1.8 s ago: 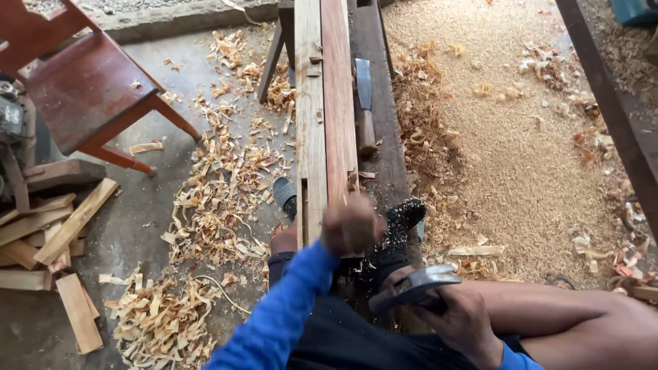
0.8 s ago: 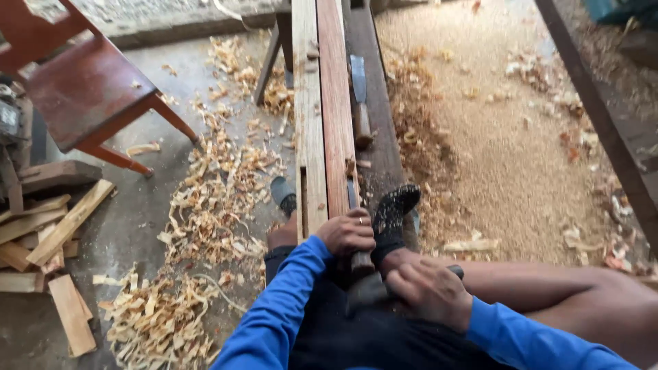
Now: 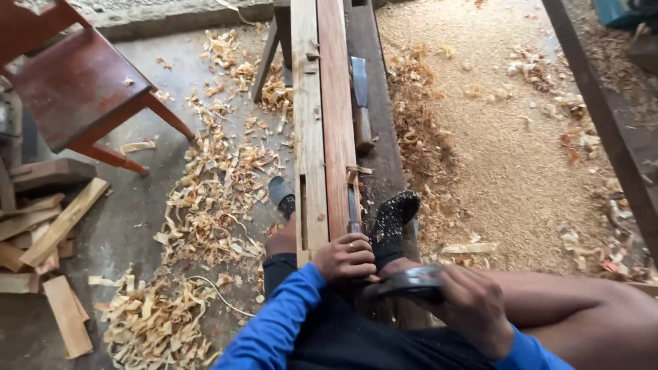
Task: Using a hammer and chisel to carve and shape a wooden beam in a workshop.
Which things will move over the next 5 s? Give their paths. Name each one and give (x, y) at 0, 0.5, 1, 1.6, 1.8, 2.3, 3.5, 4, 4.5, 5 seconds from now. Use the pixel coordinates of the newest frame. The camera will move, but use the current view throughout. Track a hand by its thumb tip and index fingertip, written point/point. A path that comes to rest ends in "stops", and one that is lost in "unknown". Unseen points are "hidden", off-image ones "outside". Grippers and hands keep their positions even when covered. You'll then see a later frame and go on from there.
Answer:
claw hammer: (422, 287) (436, 260) (450, 242) (436, 251) (433, 244) (428, 245) (385, 117) (404, 157) (454, 223) (450, 221)
narrow chisel with wooden handle: (356, 234) (353, 222) (345, 146) (301, 171) (301, 203) (315, 134) (342, 131) (352, 197) (334, 89) (357, 141)
left hand: (373, 274)/(373, 265) (380, 236)/(373, 237) (368, 150)/(352, 139) (349, 161)/(336, 147) (353, 207)/(346, 196) (351, 120)/(334, 123) (369, 124)/(358, 111) (375, 182)/(365, 187) (356, 77)/(353, 92) (384, 152)/(373, 145)
right hand: (414, 298)/(424, 276) (427, 264)/(441, 251) (436, 253)/(453, 245) (427, 259)/(442, 244) (425, 255)/(442, 245) (421, 256)/(438, 245) (390, 133)/(406, 136) (402, 182)/(415, 185) (450, 226)/(441, 241) (447, 224)/(437, 240)

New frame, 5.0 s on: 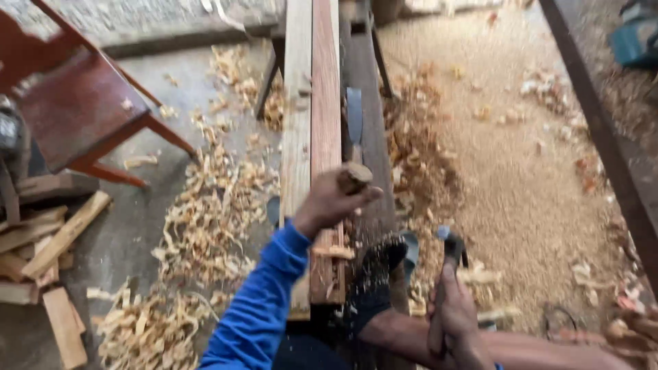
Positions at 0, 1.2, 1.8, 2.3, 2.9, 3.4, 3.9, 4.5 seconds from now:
claw hammer: (449, 267) (437, 271) (430, 273) (435, 264) (442, 186) (542, 183) (453, 254) (440, 255)
narrow chisel with wooden handle: (352, 185) (323, 174) (335, 189) (333, 198) (343, 195) (344, 196) (334, 264) (334, 158)
left hand: (379, 200)/(369, 188) (349, 159)/(336, 158) (362, 174)/(345, 174) (357, 180)/(340, 179) (364, 190)/(349, 179) (366, 190)/(353, 183) (366, 278)/(349, 278) (355, 145)/(350, 152)
right hand: (446, 271)/(435, 286) (435, 272)/(426, 288) (427, 273)/(420, 288) (434, 268)/(427, 279) (401, 228)/(418, 218) (405, 220)/(418, 214) (446, 257)/(441, 276) (439, 258)/(432, 276)

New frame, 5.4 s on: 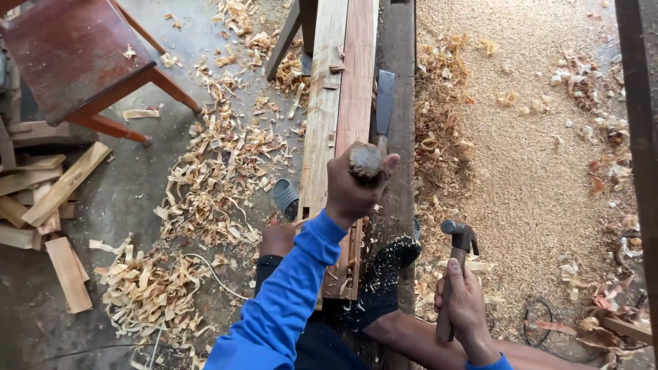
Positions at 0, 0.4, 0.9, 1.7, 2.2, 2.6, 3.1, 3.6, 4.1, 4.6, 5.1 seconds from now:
claw hammer: (456, 262) (480, 241) (425, 211) (458, 287) (455, 279) (456, 275) (455, 274) (455, 275) (454, 277) (452, 284) (434, 364)
narrow chisel with wooden handle: (364, 173) (375, 208) (372, 209) (366, 277) (307, 281) (332, 196) (310, 210) (346, 275) (356, 292) (357, 304) (358, 294)
left hand: (397, 160)/(379, 163) (404, 198)/(386, 193) (398, 197)/(391, 184) (390, 274)/(376, 277) (362, 291)/(364, 258) (359, 214)/(343, 195) (336, 221)/(320, 201) (384, 281)/(372, 271) (392, 291)/(371, 284) (391, 304)/(374, 292) (391, 292)/(378, 285)
right hand: (454, 262)/(444, 275) (478, 253)/(465, 261) (423, 234)/(443, 232) (447, 285)/(441, 298) (447, 280)/(439, 290) (448, 275)/(440, 286) (446, 273)/(441, 284) (447, 275)/(441, 285) (446, 278)/(440, 288) (442, 284)/(436, 291) outside/(440, 364)

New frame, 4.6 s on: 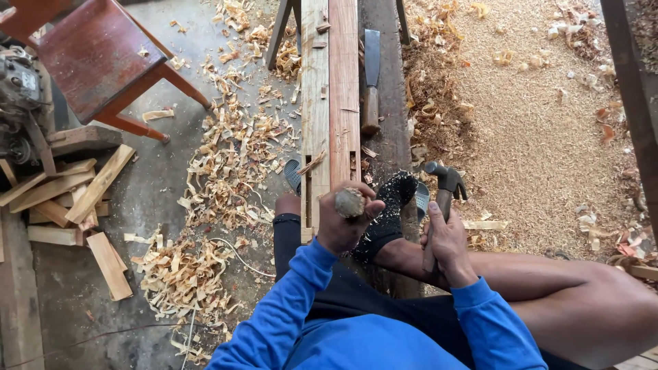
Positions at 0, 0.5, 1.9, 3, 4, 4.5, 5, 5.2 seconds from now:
claw hammer: (442, 203) (408, 219) (445, 234) (436, 242) (445, 241) (436, 238) (428, 235) (431, 233)
narrow chisel with wooden handle: (349, 206) (353, 207) (351, 154) (331, 150) (422, 150) (417, 156) (404, 148) (399, 144)
left hand: (377, 200)/(363, 196) (380, 200)/(369, 197) (375, 148)/(372, 152) (359, 142)/(355, 142) (427, 164)/(440, 162) (419, 162)/(430, 161) (401, 158)/(411, 142) (386, 135)/(386, 97)
right hand: (432, 203)/(429, 214) (404, 240)/(414, 223) (436, 243)/(433, 253) (431, 246)/(426, 257) (439, 254)/(433, 260) unknown

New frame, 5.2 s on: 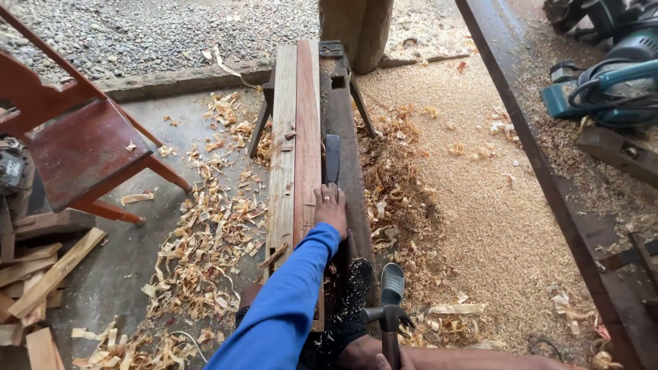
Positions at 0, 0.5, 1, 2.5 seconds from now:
narrow chisel with wooden handle: (358, 236) (343, 229) stops
wide chisel with wooden handle: (332, 177) (319, 168) (250, 215) (285, 229)
left hand: (345, 227)/(343, 192) (325, 175)/(309, 159) (268, 213)/(244, 188) (311, 231)/(302, 220)
right hand: (379, 354)/(364, 351) (382, 349)/(376, 339) (385, 354)/(384, 346) (373, 354)/(376, 355)

